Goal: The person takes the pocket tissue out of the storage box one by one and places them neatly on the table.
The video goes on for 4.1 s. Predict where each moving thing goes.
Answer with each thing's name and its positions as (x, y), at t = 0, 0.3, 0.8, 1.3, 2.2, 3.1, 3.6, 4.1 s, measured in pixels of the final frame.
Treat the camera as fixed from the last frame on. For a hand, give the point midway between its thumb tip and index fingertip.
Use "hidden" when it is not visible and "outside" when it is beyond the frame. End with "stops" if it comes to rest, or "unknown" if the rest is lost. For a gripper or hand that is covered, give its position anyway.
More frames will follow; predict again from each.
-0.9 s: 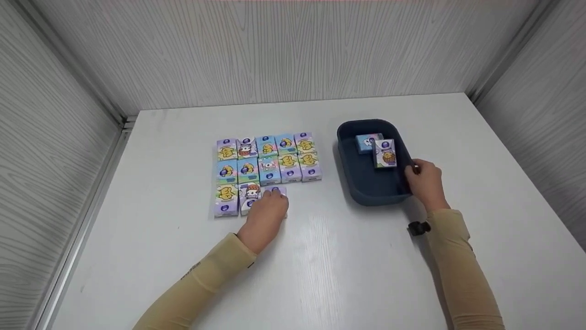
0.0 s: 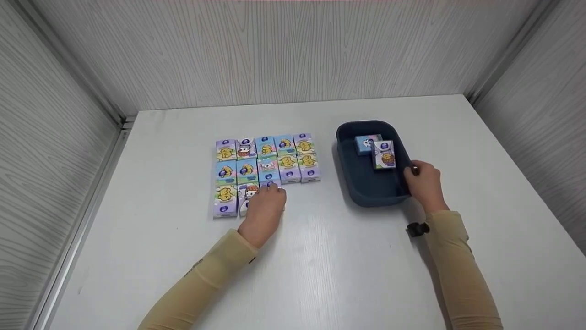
white and purple tissue pack with orange cartoon: (384, 154) (384, 154) (384, 154) (387, 156) (386, 168) (395, 157) (345, 184) (318, 206)
left hand: (277, 197) (300, 187) (360, 154) (389, 147) (382, 159) (385, 152) (341, 182) (317, 204)

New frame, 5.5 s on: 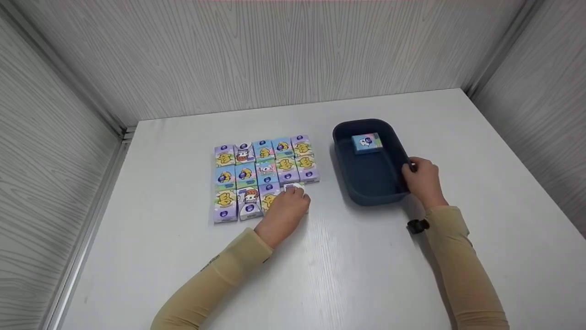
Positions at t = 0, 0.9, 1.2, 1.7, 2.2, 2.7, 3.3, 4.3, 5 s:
blue tissue pack with white cartoon: (367, 142) (367, 142) (367, 142) (367, 142) (365, 141) (362, 145) (363, 153) (351, 158) (323, 213)
left hand: (300, 200) (310, 195) (336, 178) (373, 146) (372, 145) (364, 149) (362, 147) (344, 159) (327, 212)

